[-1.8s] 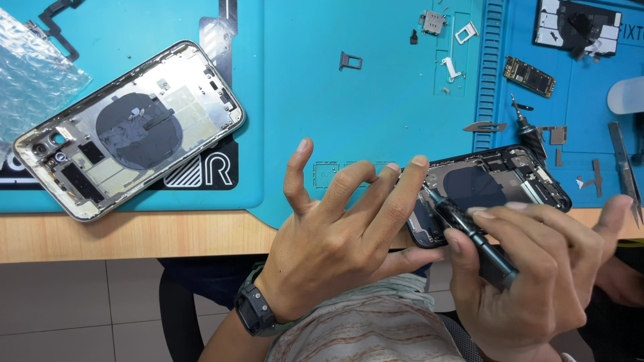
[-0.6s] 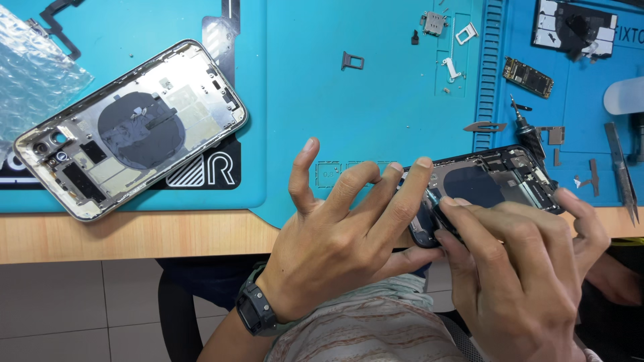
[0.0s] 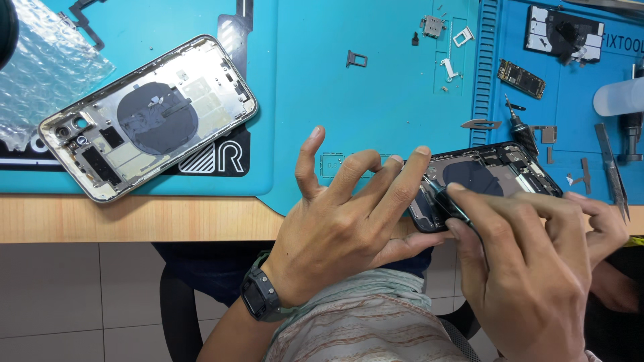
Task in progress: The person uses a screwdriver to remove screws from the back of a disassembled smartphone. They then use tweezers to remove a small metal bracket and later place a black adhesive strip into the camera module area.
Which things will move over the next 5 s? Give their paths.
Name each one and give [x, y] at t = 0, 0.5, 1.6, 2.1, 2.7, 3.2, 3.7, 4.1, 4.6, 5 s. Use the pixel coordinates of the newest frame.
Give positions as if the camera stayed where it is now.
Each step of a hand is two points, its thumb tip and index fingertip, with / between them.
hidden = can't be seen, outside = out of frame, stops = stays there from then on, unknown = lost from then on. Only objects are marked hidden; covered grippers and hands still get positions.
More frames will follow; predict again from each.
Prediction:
black phone housing: [483, 187] [483, 187] [481, 187] [483, 188] [470, 192] [459, 204] stops
dark precision screwdriver: [453, 208] [462, 210] [453, 198] [531, 228] [459, 172] [444, 169] [437, 168] [437, 169] [437, 169] [432, 175]
left hand: [448, 234]/[425, 151] [447, 235]/[425, 152] [450, 241]/[410, 166] [450, 241]/[408, 172] [449, 243]/[417, 158] [449, 242]/[422, 155] stops
right hand: [456, 215]/[457, 188] [457, 212]/[458, 193] [461, 210]/[461, 205] [522, 232]/[523, 208] [454, 175]/[452, 157] [451, 166]/[437, 158] [443, 165]/[441, 155] [444, 161]/[445, 158] [445, 158]/[445, 156] [440, 157]/[440, 158]

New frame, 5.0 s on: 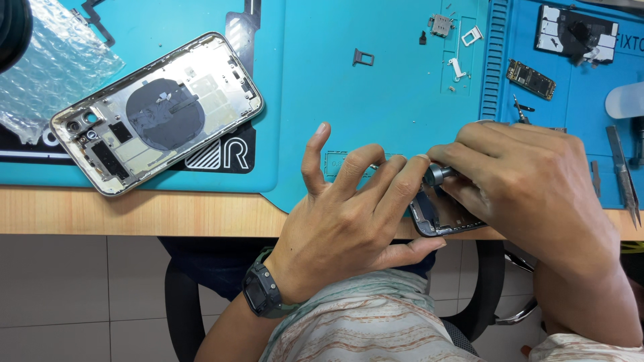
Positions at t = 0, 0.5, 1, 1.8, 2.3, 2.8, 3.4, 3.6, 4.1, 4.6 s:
black phone housing: [456, 205] [459, 205] [462, 205] [468, 201] [474, 193] [481, 189] stops
dark precision screwdriver: [435, 175] [435, 174] [435, 174] [436, 171] [458, 153] [600, 236] [483, 229] [484, 229] [469, 222] [470, 219]
left hand: [450, 245]/[425, 153] [450, 244]/[425, 151] [450, 243]/[419, 155] [450, 242]/[421, 154] [449, 244]/[423, 152] [445, 240]/[411, 167] stops
right hand: [443, 157]/[443, 158] [447, 155]/[443, 160] [446, 156]/[444, 162] [444, 162]/[442, 159] [455, 155]/[449, 150] [641, 280]/[625, 247] [475, 245]/[518, 270] [476, 234]/[509, 272] [464, 221]/[491, 261] [465, 217]/[488, 257]

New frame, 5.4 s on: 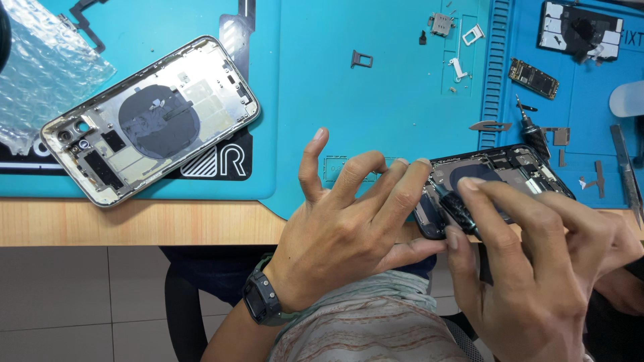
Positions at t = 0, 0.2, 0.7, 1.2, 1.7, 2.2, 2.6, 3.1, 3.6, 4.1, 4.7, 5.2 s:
black phone housing: [490, 191] [493, 192] [492, 191] [492, 191] [496, 191] [492, 194] [463, 198] [468, 199] [486, 196] stops
dark precision screwdriver: [460, 213] [460, 206] [454, 200] [446, 201] [446, 200] [524, 181] [496, 164] [503, 162] [515, 209] [503, 212] [500, 211] [498, 210]
left hand: [454, 240]/[421, 164] [455, 240]/[423, 163] [453, 237]/[421, 163] [451, 238]/[424, 164] [453, 238]/[427, 162] [455, 252]/[428, 170] [439, 246]/[436, 182] [440, 255]/[442, 184] [417, 192]/[412, 168] [404, 182]/[409, 166] [404, 184]/[404, 166] [404, 183]/[404, 164]
right hand: [454, 218]/[463, 186] [454, 217]/[471, 185] [453, 209]/[464, 185] [460, 206]/[455, 187] [455, 211]/[457, 190] [511, 179]/[521, 177] [475, 153]/[480, 149] [486, 150]/[495, 147] [514, 198]/[533, 200] [498, 202]/[516, 203] [494, 201]/[510, 206] [491, 200]/[508, 205]

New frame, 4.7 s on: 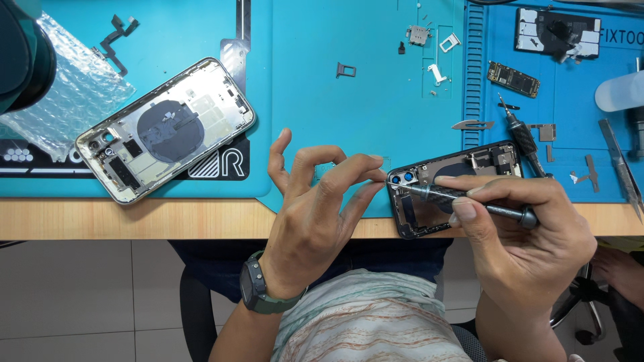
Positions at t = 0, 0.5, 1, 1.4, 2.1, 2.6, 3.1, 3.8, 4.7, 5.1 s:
black phone housing: [455, 188] [455, 188] [455, 188] [455, 188] [468, 187] [469, 186] [469, 186] [469, 186] [458, 190] [455, 194]
dark precision screwdriver: [468, 201] [466, 200] [468, 201] [490, 213] [469, 211] [467, 209] [466, 209] [463, 210] [411, 209] [409, 201]
left hand: [381, 180]/[373, 162] [381, 179]/[373, 160] [383, 183]/[372, 157] [422, 255]/[399, 155] [425, 240]/[400, 154] [426, 239]/[398, 151] [425, 240]/[397, 151] [426, 239]/[397, 151] [423, 242]/[391, 150] [420, 238]/[392, 152]
right hand: [461, 192]/[478, 197] [459, 192]/[475, 196] [464, 193]/[481, 194] [484, 201]/[505, 203] [450, 201]/[473, 207] [447, 197]/[468, 207] [446, 197]/[467, 207] [444, 198]/[462, 206] [417, 222]/[414, 191] [408, 217]/[416, 188]

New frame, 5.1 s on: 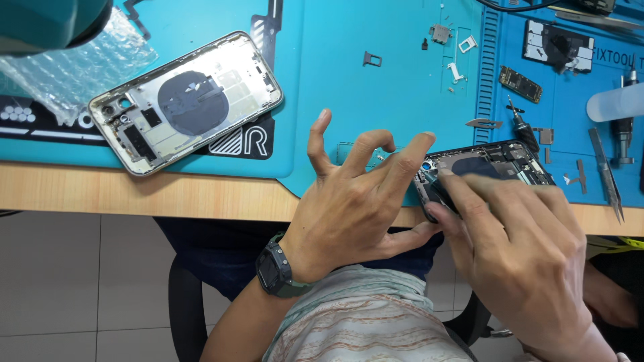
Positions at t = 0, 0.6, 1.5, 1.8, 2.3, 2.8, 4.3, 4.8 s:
black phone housing: [481, 181] [475, 179] [479, 181] [480, 181] [480, 181] [479, 182] [470, 189] [470, 189]
left hand: [445, 223]/[426, 137] [436, 223]/[421, 139] [441, 225]/[424, 144] [438, 221]/[424, 142] [442, 223]/[423, 145] [440, 223]/[425, 147] [452, 232]/[423, 154] [347, 152]/[342, 146]
right hand: [433, 203]/[443, 175] [437, 197]/[437, 179] [433, 193]/[440, 171] [430, 191]/[439, 168] [432, 192]/[439, 170] [427, 189]/[440, 167] unknown

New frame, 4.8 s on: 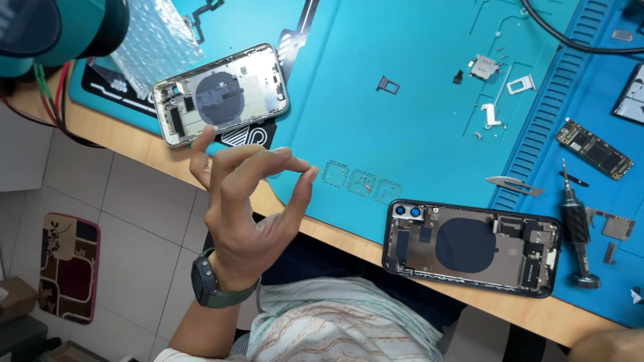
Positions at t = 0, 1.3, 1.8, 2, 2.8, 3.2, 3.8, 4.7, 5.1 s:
black adhesive strip: outside outside outside outside [549, 111] [563, 144] [545, 137] [527, 136] [533, 139]
left hand: [312, 168]/[282, 161] [564, 112]/[571, 101] [565, 104]/[539, 103] [548, 118]/[516, 119] [523, 111]/[544, 63] [532, 118]/[562, 91] [535, 122]/[566, 37] [519, 95]/[502, 36] [543, 143]/[536, 39]
right hand: [643, 298]/[609, 317] outside outside outside [560, 104]/[570, 88] [569, 150]/[598, 128] [549, 133]/[590, 118] [542, 129]/[578, 125] [518, 143]/[578, 116]

